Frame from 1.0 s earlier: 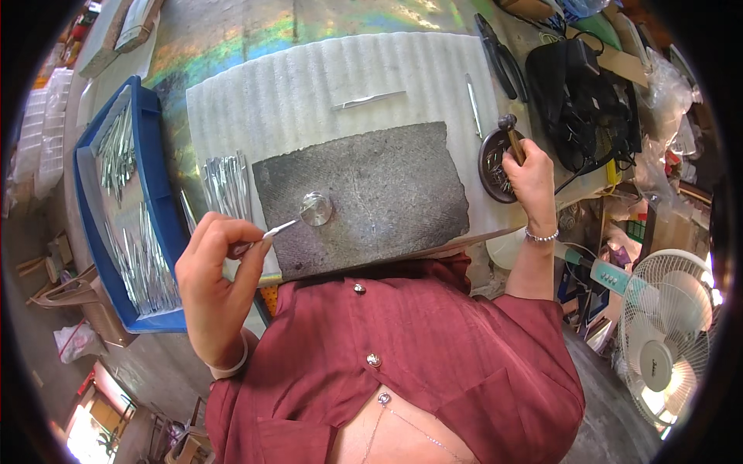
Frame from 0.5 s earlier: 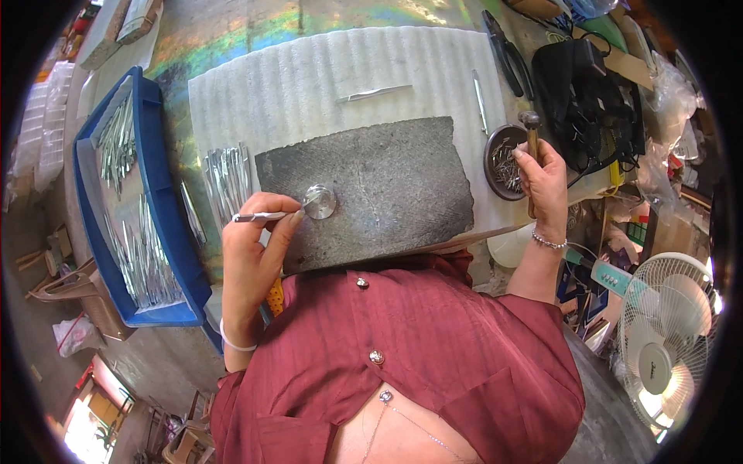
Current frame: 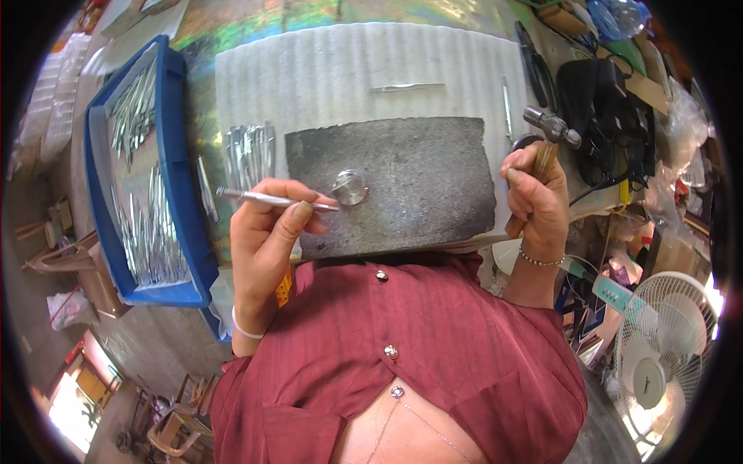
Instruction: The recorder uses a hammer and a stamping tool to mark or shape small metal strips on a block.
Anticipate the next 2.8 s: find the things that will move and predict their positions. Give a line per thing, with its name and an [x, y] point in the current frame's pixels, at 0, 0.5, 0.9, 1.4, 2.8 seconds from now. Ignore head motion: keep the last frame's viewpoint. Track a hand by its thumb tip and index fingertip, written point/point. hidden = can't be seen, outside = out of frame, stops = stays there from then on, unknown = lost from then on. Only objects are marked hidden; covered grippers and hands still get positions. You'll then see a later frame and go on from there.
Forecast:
ball-peen hammer with wooden handle: [543, 158] [399, 174] [395, 182] [365, 202] [441, 170]
slim silver metal strip: [279, 202] [294, 197] [295, 195] [292, 197] [308, 198]
left hand: [305, 203]/[310, 196] [306, 206]/[313, 191] [304, 201]/[316, 191] [307, 195]/[317, 189] [345, 196]/[345, 191]
right hand: [516, 170]/[522, 165] [365, 211]/[364, 209] [347, 216]/[355, 206] [343, 214]/[345, 192] [418, 197]/[414, 162]

